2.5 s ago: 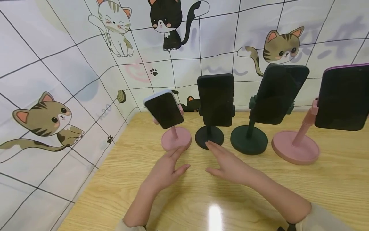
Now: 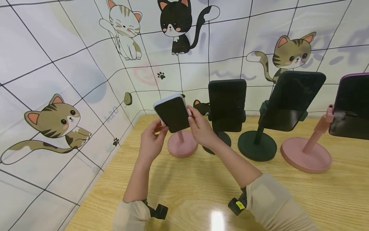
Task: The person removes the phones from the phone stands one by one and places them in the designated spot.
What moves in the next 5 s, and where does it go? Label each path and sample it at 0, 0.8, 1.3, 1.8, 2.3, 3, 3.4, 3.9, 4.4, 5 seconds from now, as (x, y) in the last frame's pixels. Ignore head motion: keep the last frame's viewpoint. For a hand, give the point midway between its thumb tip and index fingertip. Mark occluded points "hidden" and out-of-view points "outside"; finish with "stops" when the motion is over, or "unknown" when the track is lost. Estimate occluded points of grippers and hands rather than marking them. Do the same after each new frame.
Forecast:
phone in light blue case: (172, 114) (171, 118) (173, 121) (174, 124) (181, 130) (210, 141) (233, 143) (255, 149) (265, 154) (267, 158)
small pink phone stand: (180, 137) (182, 138) (182, 140) (182, 145) (188, 155) (215, 168) (231, 172) (245, 177) (251, 179) (251, 182)
left hand: (169, 124) (169, 131) (170, 134) (170, 137) (177, 147) (202, 158) (222, 159) (239, 162) (247, 164) (248, 167)
right hand: (190, 111) (188, 119) (190, 121) (191, 125) (199, 133) (231, 147) (252, 151) (276, 159) (287, 165) (286, 167)

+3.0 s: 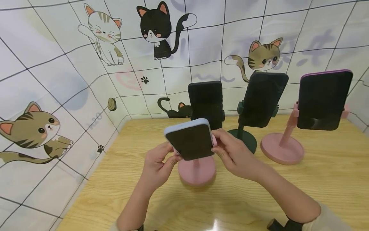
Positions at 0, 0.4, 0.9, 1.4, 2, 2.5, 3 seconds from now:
phone in light blue case: (190, 140) (211, 141) (229, 144) (239, 148) (240, 152) (238, 154) (236, 155)
small pink phone stand: (196, 165) (211, 167) (223, 171) (229, 172) (229, 175) stops
left hand: (184, 156) (202, 156) (217, 157) (225, 159) (226, 162) (225, 163) (222, 164)
right hand: (210, 144) (229, 147) (249, 152) (258, 157) (258, 159) stops

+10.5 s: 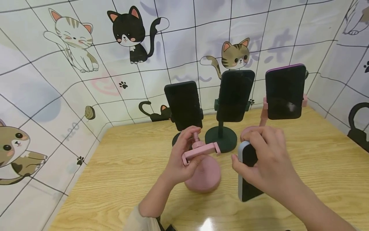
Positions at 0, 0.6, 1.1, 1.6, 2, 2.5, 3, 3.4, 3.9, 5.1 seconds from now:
phone in light blue case: (249, 173) (250, 173) (247, 177) (247, 180) (247, 180) (245, 181) (246, 182) stops
small pink phone stand: (202, 165) (183, 164) (160, 151) (150, 142) (149, 139) (149, 135) stops
left hand: (204, 144) (180, 139) (152, 128) (145, 120) (145, 118) stops
right hand: (238, 148) (237, 146) (232, 152) (231, 155) (231, 156) (229, 157) (230, 160) (231, 161) stops

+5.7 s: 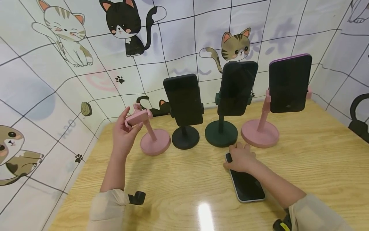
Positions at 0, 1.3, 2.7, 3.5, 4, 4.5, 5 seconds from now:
left hand: (137, 116) (167, 129) (172, 120) (174, 114) (176, 111) stops
right hand: (230, 158) (209, 148) (205, 125) (204, 113) (202, 110) stops

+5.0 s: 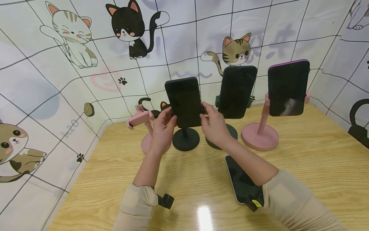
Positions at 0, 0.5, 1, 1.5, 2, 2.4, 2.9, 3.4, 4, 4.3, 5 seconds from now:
black phone: (184, 103) (184, 103) (185, 104) (185, 105) (190, 108) (199, 114) (209, 118) (215, 124) (216, 128) stops
black phone stand: (185, 133) (185, 134) (185, 134) (186, 134) (192, 141) (197, 149) (202, 156) (205, 158) (204, 161) stops
left hand: (178, 111) (179, 112) (180, 114) (179, 114) (184, 119) (191, 127) (199, 134) (204, 140) stops
right hand: (203, 109) (203, 109) (204, 111) (204, 111) (211, 116) (221, 121) (230, 127) (234, 135) (234, 139) (235, 139) (233, 121)

